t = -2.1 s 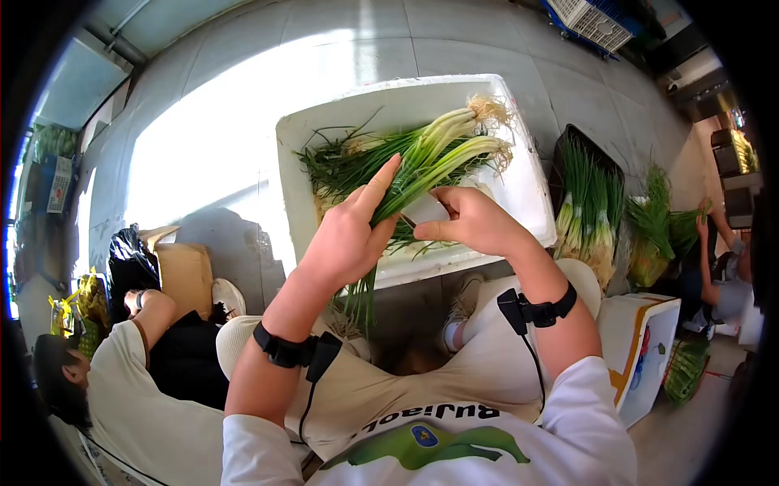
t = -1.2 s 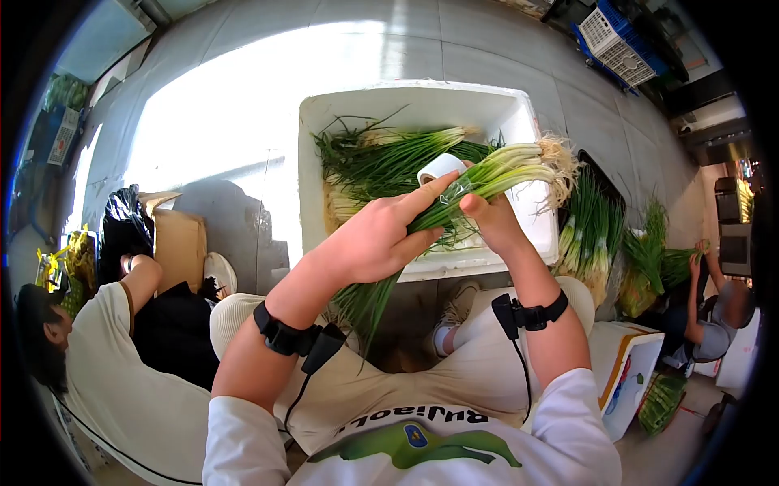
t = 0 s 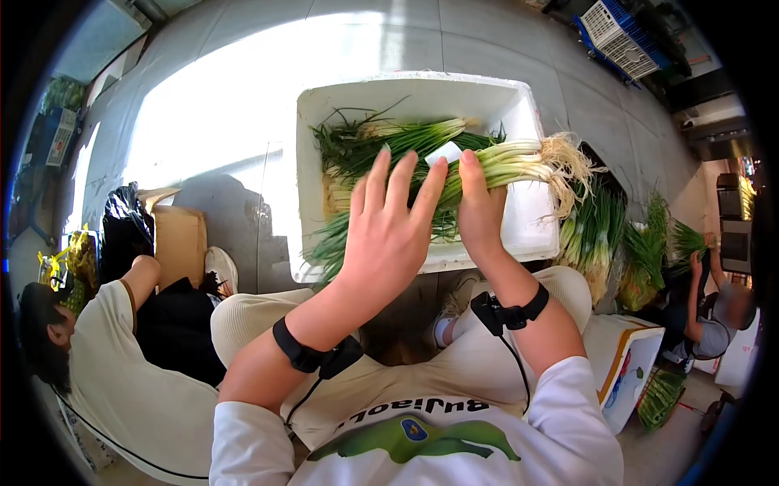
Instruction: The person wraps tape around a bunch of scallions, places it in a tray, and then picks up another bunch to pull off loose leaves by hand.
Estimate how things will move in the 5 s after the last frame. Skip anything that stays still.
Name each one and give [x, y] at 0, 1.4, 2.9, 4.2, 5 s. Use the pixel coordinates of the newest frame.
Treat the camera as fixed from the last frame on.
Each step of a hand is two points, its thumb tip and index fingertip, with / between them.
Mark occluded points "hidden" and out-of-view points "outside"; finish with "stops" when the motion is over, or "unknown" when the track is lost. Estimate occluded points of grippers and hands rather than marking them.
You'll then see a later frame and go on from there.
taped scallion bunch with long roots: [453, 185] [435, 202] [452, 243] [454, 277] [388, 176]
roll of clear tape: [443, 157] hidden hidden [464, 117] [521, 253]
left hand: [421, 210]/[444, 159] [430, 216]/[429, 186] [446, 278]/[430, 242] [451, 284]/[436, 276] [385, 191]/[391, 169]
right hand: [467, 147]/[456, 159] [439, 230]/[438, 197] [490, 232]/[480, 226] [484, 110]/[456, 109] [516, 241]/[517, 252]

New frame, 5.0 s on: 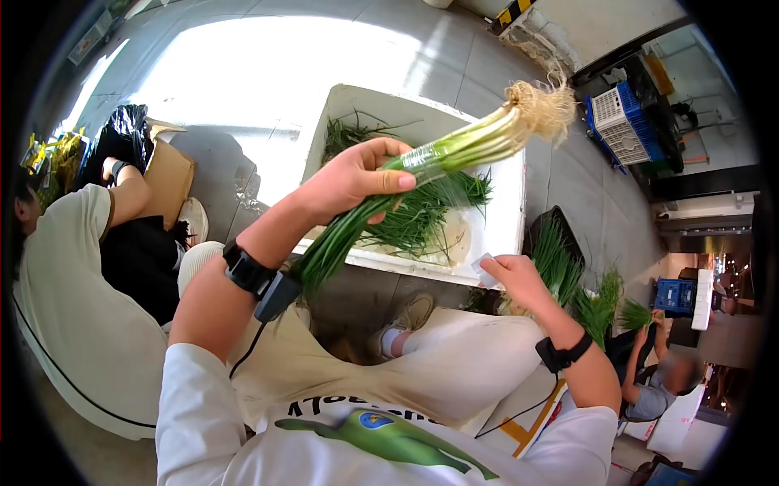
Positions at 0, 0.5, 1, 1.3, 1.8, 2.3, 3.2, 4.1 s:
taped scallion bunch with long roots: [416, 164] [430, 271] [416, 199] [403, 133] [400, 125] [403, 125] [426, 157] [402, 146]
roll of clear tape: [487, 271] [496, 129] [551, 326] [536, 320] [532, 263] [527, 250] [544, 246] [521, 227]
left hand: [415, 173]/[417, 162] [418, 273]/[429, 255] [419, 225]/[397, 191] [408, 153]/[391, 140] [381, 122]/[384, 122] [412, 141]/[408, 133] [423, 169]/[435, 167] [417, 159]/[414, 134]
right hand: [486, 259]/[483, 270] [512, 147]/[489, 129] [567, 323]/[544, 329] [537, 301]/[528, 321] [532, 241]/[525, 261] [528, 223]/[522, 245] [544, 219]/[540, 242] [520, 198]/[516, 222]

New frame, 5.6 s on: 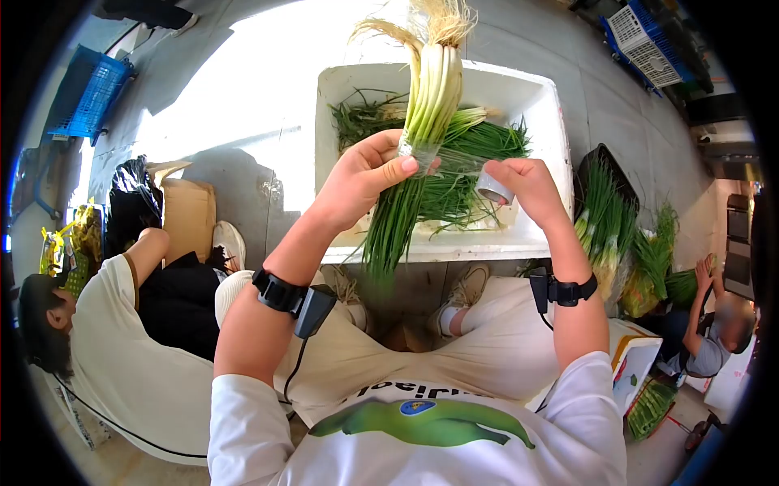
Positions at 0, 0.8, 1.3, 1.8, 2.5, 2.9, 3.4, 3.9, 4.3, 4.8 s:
taped scallion bunch with long roots: [417, 151] [416, 155] [445, 172] [446, 177] [452, 183] [442, 174] [427, 167] [426, 180] [432, 179] [399, 175]
roll of clear tape: [495, 185] [505, 190] [506, 210] [479, 207] [486, 199] [477, 195] [476, 197] [477, 198] [486, 196] [474, 212]
left hand: [417, 152]/[427, 137] [436, 162]/[431, 145] [452, 181]/[453, 169] [444, 175]/[455, 166] [452, 177]/[454, 167] [461, 201]/[440, 155] [446, 183]/[442, 157] [460, 194]/[447, 172] [454, 193]/[449, 161] [458, 195]/[442, 177]
right hand: [487, 161]/[489, 183] [494, 167]/[495, 184] [496, 183]/[496, 203] [467, 185]/[468, 201] [467, 184]/[463, 190] [463, 176]/[460, 195] [458, 182]/[468, 198] [458, 197]/[464, 195] [458, 191]/[467, 194] [451, 229]/[458, 209]

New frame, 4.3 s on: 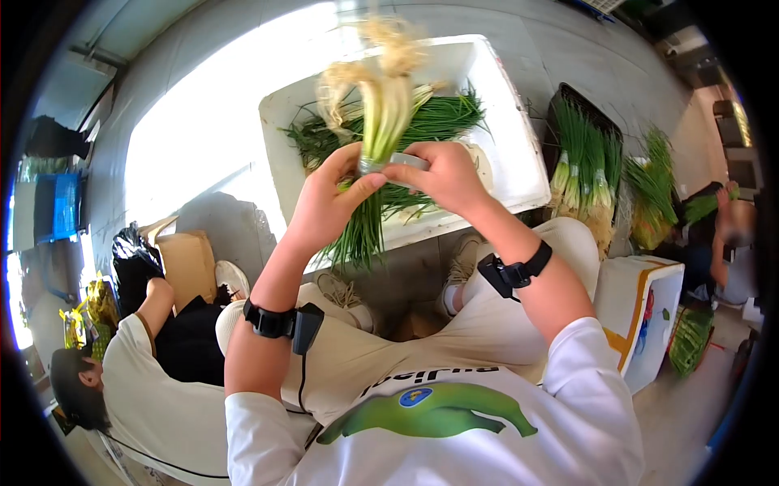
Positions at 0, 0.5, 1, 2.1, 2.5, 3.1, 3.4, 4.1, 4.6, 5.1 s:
taped scallion bunch with long roots: [374, 166] [345, 172] [306, 145] [627, 117] [602, 174] hidden hidden [547, 177] [536, 165] [526, 165]
roll of clear tape: [408, 165] [401, 184] [422, 219] [656, 184] [605, 203] [607, 188] [590, 242] [543, 338] stops
left hand: [380, 173]/[372, 145] [388, 174]/[372, 161] [327, 144]/[308, 139] [393, 131]/[405, 86] [376, 155]/[378, 121] [360, 166]/[359, 141] [337, 173]/[331, 155] [361, 183]/[360, 168] [375, 178]/[376, 166] [368, 183]/[368, 170]
right hand: [384, 170]/[404, 170] [386, 207]/[397, 187] [404, 189]/[423, 216] [611, 126]/[628, 136] [592, 179]/[599, 194] [597, 168]/[599, 182] [578, 261]/[586, 267] [548, 321]/[553, 320] [521, 183]/[521, 185] [505, 178]/[520, 182]

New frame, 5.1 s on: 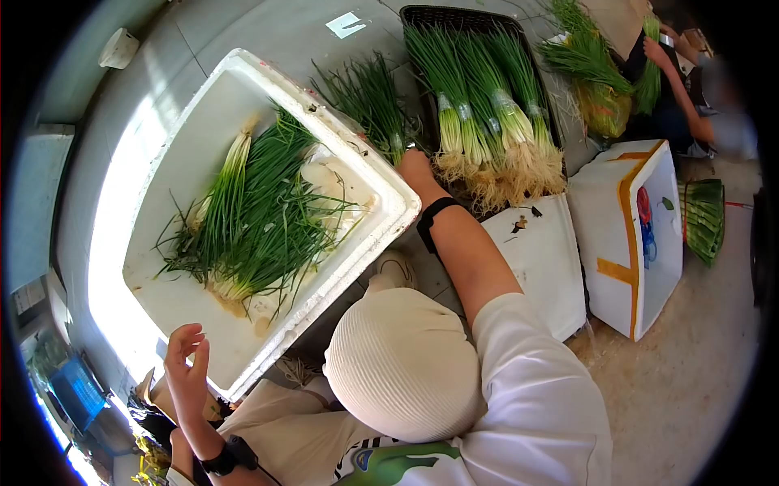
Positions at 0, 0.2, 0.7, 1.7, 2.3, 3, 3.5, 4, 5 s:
taped scallion bunch with long roots: [397, 143] [395, 138] [391, 103] [515, 49] [469, 97] [433, 130] hidden hidden hidden
loose leafy scallion bunch: [232, 168] [232, 168] [232, 168] [232, 168] [232, 168] [232, 168] [241, 171] [258, 168] [180, 302]
left hand: [202, 341]/[196, 326] [204, 343]/[198, 327] [202, 352]/[196, 337] [200, 355]/[193, 338] [203, 359]/[195, 344] [185, 359]/[173, 345] [183, 352]/[171, 339] [187, 350]/[178, 346] [150, 406]/[169, 380]
right hand: [388, 167]/[411, 157] [389, 159]/[410, 149] [406, 120]/[407, 127] [514, 73]/[518, 75] [478, 122]/[480, 83] outside [244, 153]/[231, 149] [246, 161]/[236, 151] [165, 404]/[173, 390]

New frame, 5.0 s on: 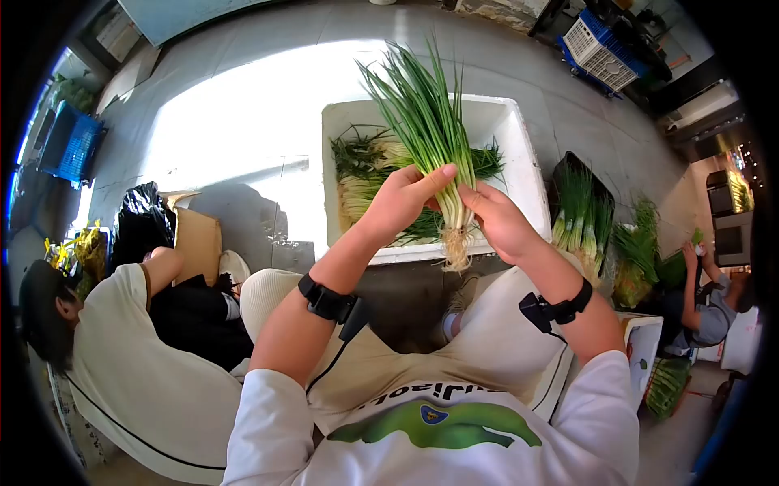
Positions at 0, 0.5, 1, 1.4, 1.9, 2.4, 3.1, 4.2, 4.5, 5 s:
loose leafy scallion bunch: [441, 164] [408, 159] [397, 157] [425, 182] [425, 185] [423, 188] [421, 190] [401, 177] [381, 171] [366, 166]
single thin scallion leaf: hidden hidden hidden hidden hidden hidden [439, 165] [431, 158] [452, 137] [557, 142]
left hand: [446, 165]/[451, 177] [412, 165]/[419, 160] [397, 162]/[415, 149] [422, 190]/[431, 179] [412, 192]/[423, 177] [438, 200]/[436, 178] [443, 206]/[432, 178] [427, 176]/[421, 161] [413, 167]/[403, 153] [415, 169]/[404, 154]
right hand: [464, 178]/[443, 184] [439, 180]/[427, 169] [444, 181]/[442, 170] [441, 180]/[434, 174] [444, 178]/[432, 171] [442, 177]/[429, 173] [436, 199]/[453, 189] [458, 181]/[467, 183] [505, 156]/[507, 159] [600, 145]/[599, 148]

